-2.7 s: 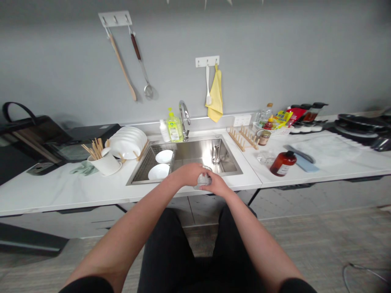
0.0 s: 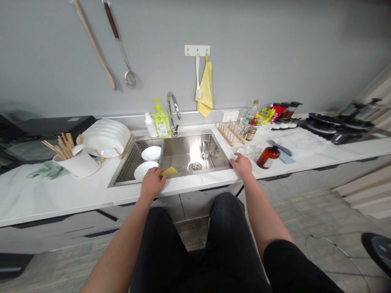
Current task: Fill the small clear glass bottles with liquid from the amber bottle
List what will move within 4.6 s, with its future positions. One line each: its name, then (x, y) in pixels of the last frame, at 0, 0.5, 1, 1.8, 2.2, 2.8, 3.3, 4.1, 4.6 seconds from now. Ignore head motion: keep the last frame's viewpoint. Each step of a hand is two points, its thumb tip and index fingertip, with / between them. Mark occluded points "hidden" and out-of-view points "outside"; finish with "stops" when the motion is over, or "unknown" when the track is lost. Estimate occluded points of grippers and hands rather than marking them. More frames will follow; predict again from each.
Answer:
amber bottle: (268, 158) (268, 158) (269, 157) (224, 185) (202, 205) (194, 214) (197, 211) (218, 179) (226, 166)
small black bottle cap: (275, 148) (275, 148) (275, 148) (223, 174) (197, 196) (192, 202) (187, 207) (156, 189) (92, 186)
left hand: (166, 173)/(165, 173) (164, 173)/(164, 171) (162, 173)/(163, 171) (172, 172)/(174, 167) (199, 199)/(204, 190) (198, 204)/(196, 187) (196, 205)/(199, 195) (161, 188)/(156, 187) (99, 185)/(92, 186)
right hand: (232, 160)/(234, 155) (224, 168)/(229, 173) (243, 154)/(249, 147) (218, 193)/(223, 173) (199, 222)/(193, 190) (194, 226)/(186, 195) (193, 223)/(189, 197) (209, 188)/(217, 169) (218, 171)/(228, 161)

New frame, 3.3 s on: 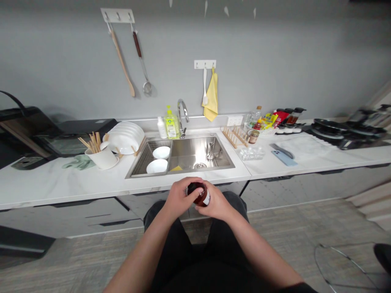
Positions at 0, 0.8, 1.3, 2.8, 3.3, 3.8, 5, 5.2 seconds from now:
square clear glass bottle: (245, 154) (245, 154) (245, 154) (245, 154) (245, 152) (245, 153) (228, 191) (209, 200)
amber bottle: (200, 195) (219, 173) (228, 164) stops
small black bottle cap: (192, 188) (168, 175) (114, 175) hidden (113, 175) stops
white pump top: hidden hidden hidden hidden hidden hidden (229, 182) (207, 189)
left hand: (200, 188)/(203, 182) (171, 175)/(167, 176) (118, 175)/(113, 176) unknown
right hand: (197, 207)/(194, 184) (211, 180)/(219, 164) (221, 168)/(230, 160) (228, 171)/(237, 159) (242, 155)/(249, 149) (241, 155)/(247, 152) (231, 200)/(228, 180) (209, 210)/(206, 186)

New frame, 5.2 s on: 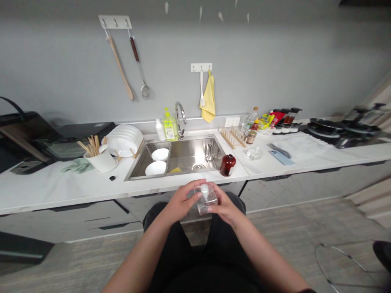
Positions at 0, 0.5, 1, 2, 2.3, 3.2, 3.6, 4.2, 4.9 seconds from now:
square clear glass bottle: (206, 200) (200, 207) (200, 204) (198, 205) (200, 204) (200, 203) (200, 201) (195, 191) (197, 188)
white pump top: (205, 190) (198, 197) (200, 195) (196, 198) (190, 187) (189, 186) (179, 189) (114, 183) (116, 179)
left hand: (203, 194)/(206, 181) (206, 204)/(202, 190) (204, 209)/(201, 181) (202, 206)/(198, 181) (194, 191)/(190, 178) (190, 186)/(188, 178) (185, 193)/(181, 187) (119, 184)/(113, 186) (119, 179)/(112, 182)
right hand: (207, 210)/(204, 186) (201, 221)/(197, 194) (200, 218)/(197, 192) (198, 222)/(196, 195) (198, 219)/(198, 194) (199, 218)/(199, 193) (198, 214)/(199, 191) (195, 203)/(197, 185) (197, 199)/(198, 182)

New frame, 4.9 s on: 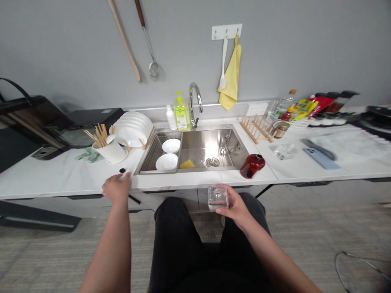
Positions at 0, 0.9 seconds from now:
square clear glass bottle: (218, 199) (211, 209)
left hand: (128, 174)/(121, 176) (213, 223)/(206, 194)
right hand: (216, 212)/(217, 188) (209, 230)/(209, 194)

